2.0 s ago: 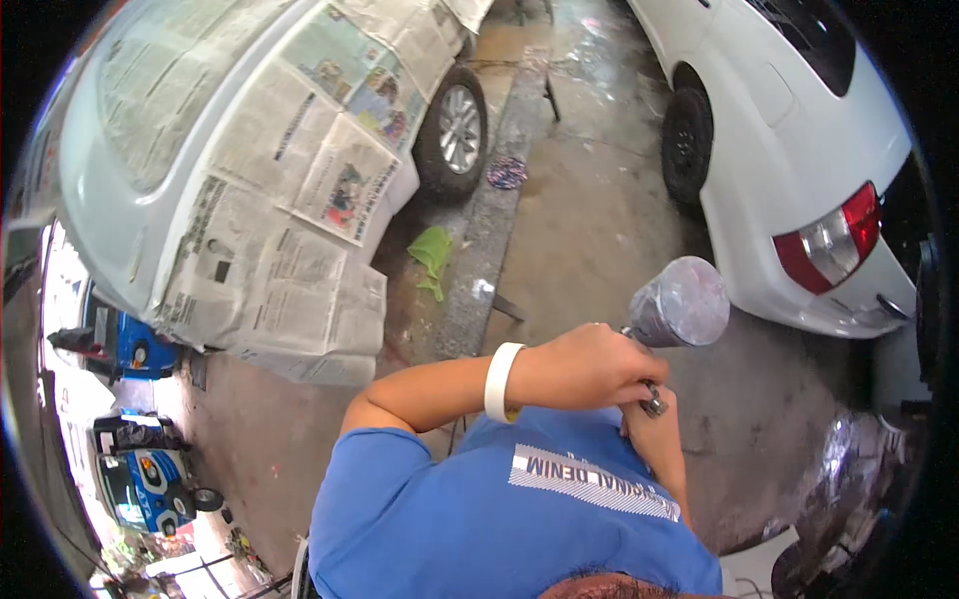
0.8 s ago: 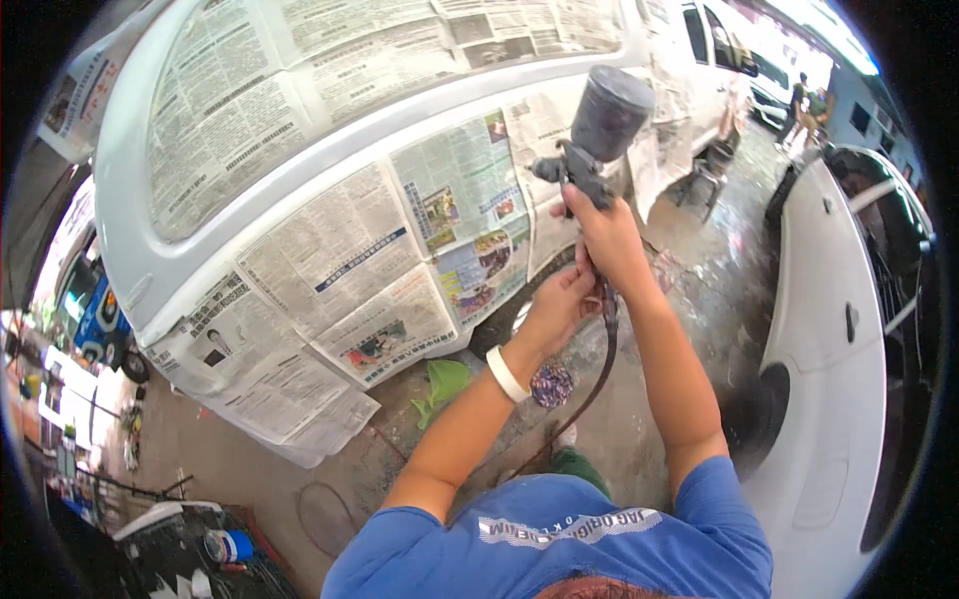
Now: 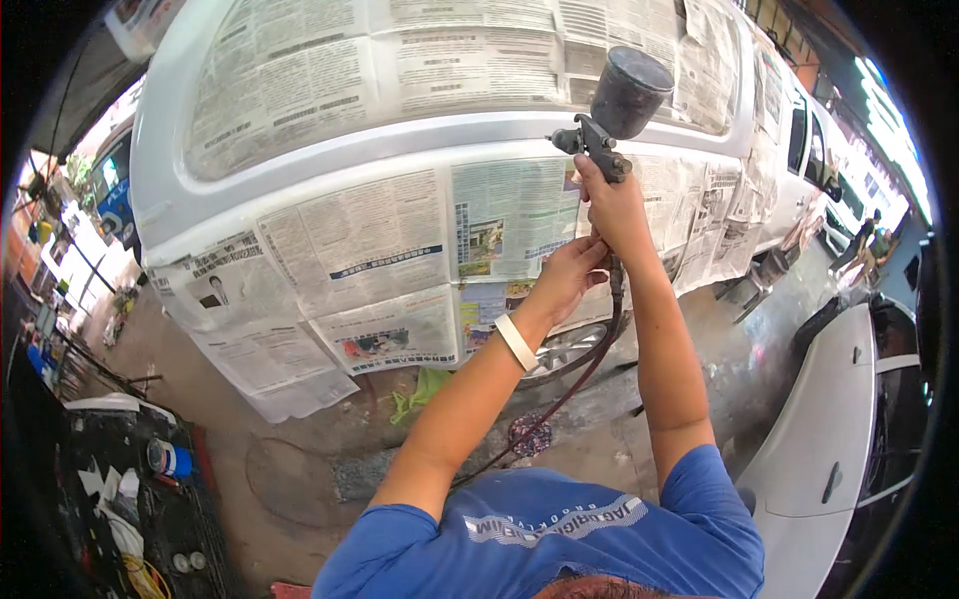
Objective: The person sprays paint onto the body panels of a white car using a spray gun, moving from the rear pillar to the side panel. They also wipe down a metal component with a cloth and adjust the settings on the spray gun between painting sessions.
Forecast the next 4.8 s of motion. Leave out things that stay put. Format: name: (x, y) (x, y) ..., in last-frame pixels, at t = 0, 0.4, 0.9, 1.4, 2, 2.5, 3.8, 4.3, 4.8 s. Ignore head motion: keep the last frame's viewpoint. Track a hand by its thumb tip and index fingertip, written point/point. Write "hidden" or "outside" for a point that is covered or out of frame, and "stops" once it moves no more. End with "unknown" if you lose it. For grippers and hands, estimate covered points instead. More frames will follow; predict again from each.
gray spray gun with paint cup: (605, 132) (555, 125) (504, 129) (606, 132) (574, 120) (452, 123) (229, 143) (362, 93) (554, 73)
dark red air hose: (580, 380) (543, 386) (531, 386) (591, 377) (578, 384) (546, 386) (504, 392) (562, 403) (616, 389)
left hand: (602, 240)/(614, 246) (567, 243)/(581, 245) (488, 161)/(497, 135) (600, 152)/(604, 144) (537, 400)/(533, 378) (518, 451)/(503, 409) (503, 496)/(518, 486) (492, 496)/(496, 494) (487, 482)/(491, 481)
right hand: (579, 155)/(586, 183) (531, 155)/(546, 184) (480, 166)/(494, 172) (575, 175)/(579, 176) (552, 142)/(568, 181) (429, 157)/(462, 186) (204, 153)/(248, 149) (341, 107)/(367, 115) (530, 90)/(562, 121)

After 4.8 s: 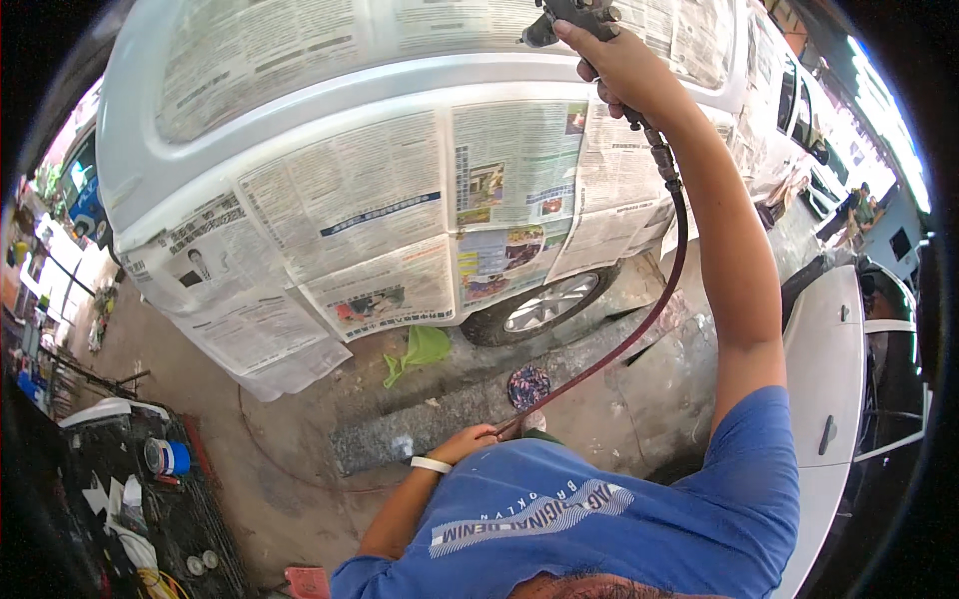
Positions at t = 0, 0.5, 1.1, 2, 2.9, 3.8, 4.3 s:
gray spray gun with paint cup: (577, 13) (677, 58) (722, 86) (764, 105) (743, 116) (649, 94) (507, 79)
dark red air hose: (635, 335) (681, 308) (714, 292) (721, 286) (710, 295) (656, 326) (593, 357)
left hand: (497, 440)/(500, 438) (520, 439)/(521, 439) (566, 422)/(565, 417) (592, 401)/(589, 396) (580, 405)/(578, 401) (522, 432)/(534, 435) (492, 469)/(502, 473)
right hand: (553, 27)/(582, 62) (672, 57)/(657, 60) (719, 79)/(708, 85) (751, 109)/(753, 130) (733, 122)/(731, 144) (639, 120)/(639, 126) (497, 121)/(511, 118)

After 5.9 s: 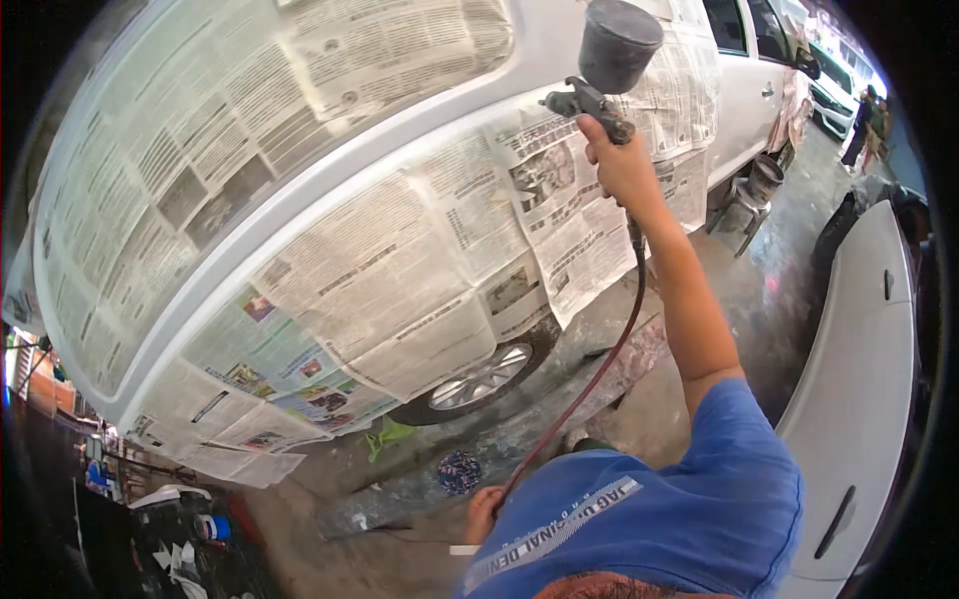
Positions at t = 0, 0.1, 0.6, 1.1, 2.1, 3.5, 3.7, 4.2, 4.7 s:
gray spray gun with paint cup: (599, 91) (631, 86) (670, 78) (612, 68) (620, 45) (550, 14) (538, 13) (632, 9) (650, 9)
dark red air hose: (605, 365) (627, 348) (643, 334) (636, 343) (660, 308) (674, 302) (670, 302) (680, 299) (678, 288)
left hand: (497, 493)/(504, 490) (509, 485)/(517, 481) (517, 473)/(523, 469) (509, 464)/(515, 461) (532, 434)/(535, 431) (534, 428)/(539, 425) (533, 430)/(536, 426) (533, 425)/(535, 421) (534, 421)/(537, 420)
right hand: (575, 118)/(584, 136) (617, 103)/(626, 137) (651, 89)/(659, 124) (601, 90)/(608, 120) (611, 66)/(620, 99) (546, 40)/(595, 68) (533, 34)/(581, 69) (626, 24)/(651, 60) (641, 14)/(655, 48)

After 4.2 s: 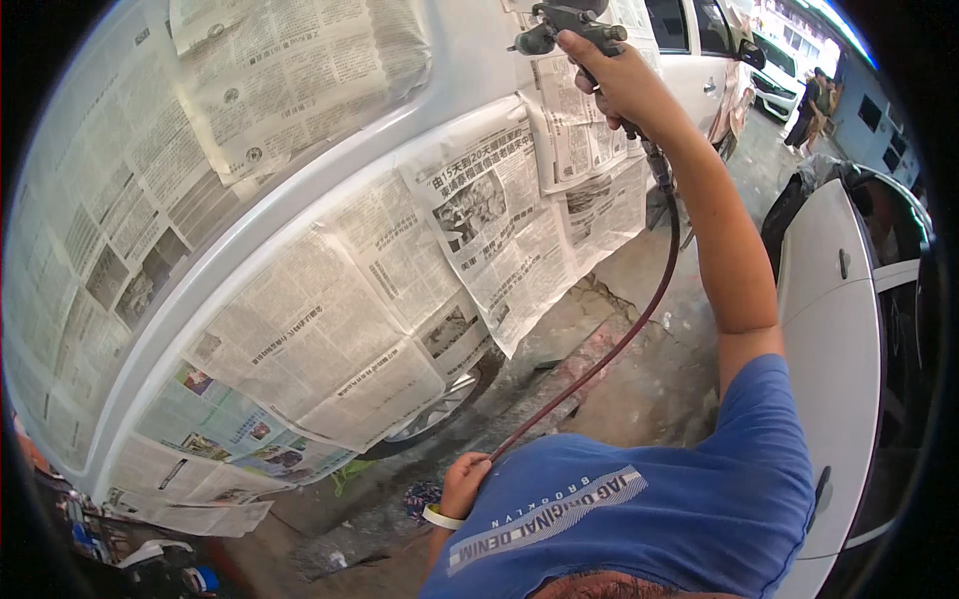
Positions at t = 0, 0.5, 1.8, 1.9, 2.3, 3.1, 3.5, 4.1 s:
gray spray gun with paint cup: (566, 21) (588, 19) outside outside outside outside (617, 11) outside
dark red air hose: (623, 341) (620, 330) (632, 303) (636, 303) (635, 290) (635, 279) (632, 270) (625, 257)
left hand: (486, 464)/(488, 459) (486, 461)/(489, 458) (552, 89)/(589, 93) (570, 64)/(608, 72) (596, 39)/(620, 37) (598, 3)/(629, 12) outside outside
right hand: (558, 39)/(587, 79) (576, 26)/(592, 64) outside/(576, 14) outside/(580, 8) outside outside outside outside

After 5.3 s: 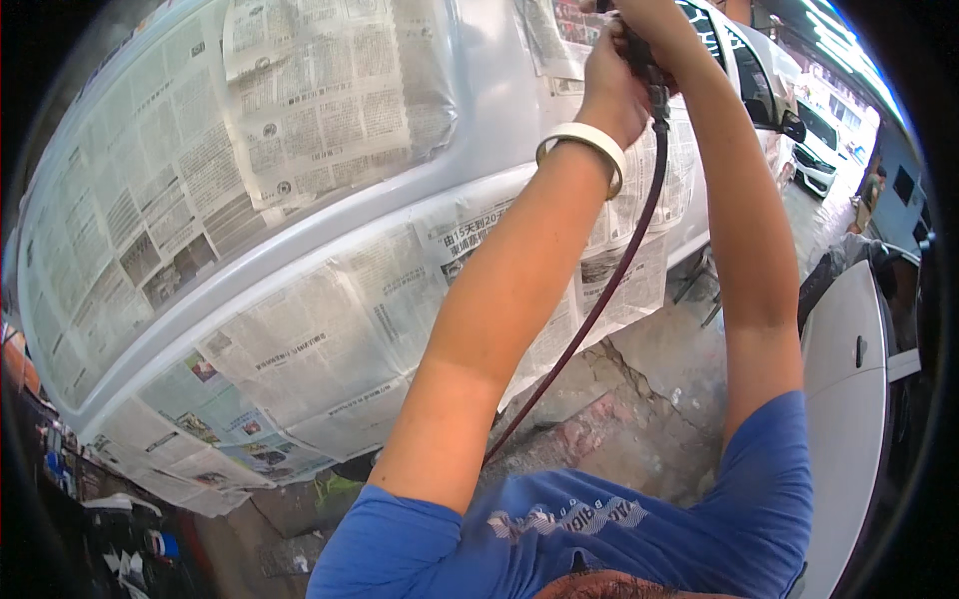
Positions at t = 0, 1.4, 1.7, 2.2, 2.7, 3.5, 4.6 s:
gray spray gun with paint cup: (634, 48) (465, 505) (516, 500) (526, 444) (555, 380) outside outside
dark red air hose: (602, 304) (384, 591) (387, 586) hidden hidden outside (634, 14)
left hand: (606, 24)/(637, 25) (476, 543)/(478, 526) (519, 539)/(527, 523) (521, 486)/(533, 462) (481, 391)/(529, 408) (534, 59)/(588, 68) outside
right hand: outside (493, 530)/(480, 514) (536, 533)/(523, 513) (528, 486)/(517, 464) (540, 414)/(546, 394) outside outside

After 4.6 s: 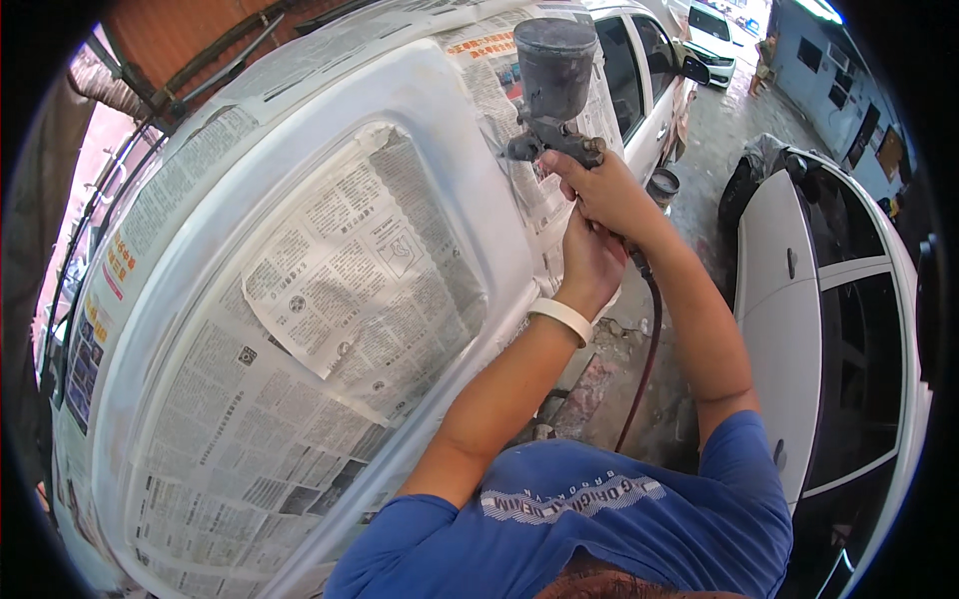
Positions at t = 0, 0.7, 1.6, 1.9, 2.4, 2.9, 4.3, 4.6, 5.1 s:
gray spray gun with paint cup: (551, 120) (522, 113) (519, 60) (499, 59) (503, 32) (473, 25) outside (373, 8) (264, 70)
dark red air hose: (649, 362) (641, 355) (634, 332) (631, 331) (629, 315) (632, 308) (627, 297) (611, 324) (562, 380)
left hand: (585, 197)/(601, 190) (564, 189)/(580, 179) (541, 153)/(584, 148) (537, 139)/(574, 137) (544, 100)/(565, 102) (527, 97)/(558, 92) (476, 56)/(496, 40) (442, 69)/(462, 56) (363, 121)/(380, 116)
right hand: (544, 160)/(551, 158) (516, 152)/(529, 162) (501, 91)/(533, 117) (491, 87)/(521, 112) (484, 58)/(518, 83) (471, 52)/(505, 83) (408, 16)/(450, 40) (356, 34)/(407, 54) (250, 107)/(324, 109)

